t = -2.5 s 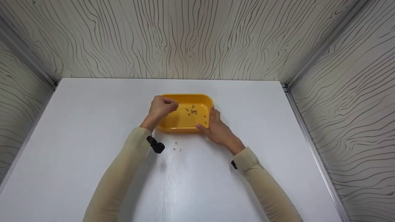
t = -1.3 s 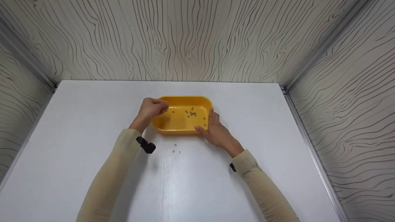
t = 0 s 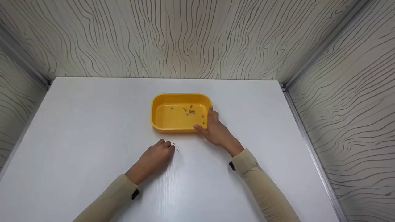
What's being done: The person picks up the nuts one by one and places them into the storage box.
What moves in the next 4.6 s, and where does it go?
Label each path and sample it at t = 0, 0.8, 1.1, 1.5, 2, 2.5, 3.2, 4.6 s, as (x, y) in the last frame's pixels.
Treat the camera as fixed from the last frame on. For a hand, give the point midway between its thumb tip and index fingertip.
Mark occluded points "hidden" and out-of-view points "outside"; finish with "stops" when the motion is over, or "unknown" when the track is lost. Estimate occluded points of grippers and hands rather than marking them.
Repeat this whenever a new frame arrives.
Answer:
small metal nut: hidden hidden hidden hidden hidden (177, 147) (179, 124) (172, 107)
left hand: (174, 155) (171, 157) (171, 157) (171, 158) (172, 158) (181, 154) (185, 131) (177, 110)

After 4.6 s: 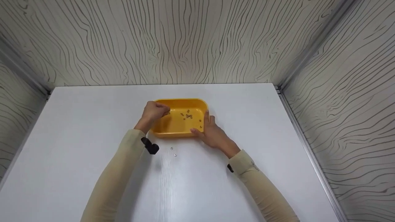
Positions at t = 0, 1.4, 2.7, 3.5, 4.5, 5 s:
small metal nut: (172, 148) hidden hidden hidden (175, 150) (177, 135)
left hand: (174, 115) (177, 154) (172, 155) (172, 157) (178, 158) (183, 144)

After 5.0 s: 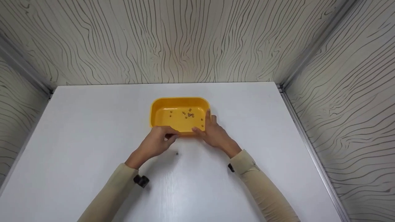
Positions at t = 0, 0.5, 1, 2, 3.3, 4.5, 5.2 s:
small metal nut: (178, 134) (172, 112) (174, 109) (174, 117) stops
left hand: (185, 143) (178, 119) (178, 114) (172, 113) (183, 149) (178, 160) (178, 160)

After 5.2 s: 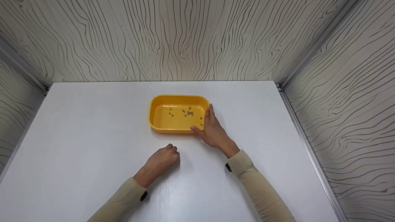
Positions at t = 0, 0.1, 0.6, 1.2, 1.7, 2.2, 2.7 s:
small metal nut: hidden hidden (180, 145) (180, 126) (180, 110) (175, 104) (176, 109)
left hand: (177, 159) (176, 159) (183, 153) (185, 134) (186, 117) (180, 109) (180, 115)

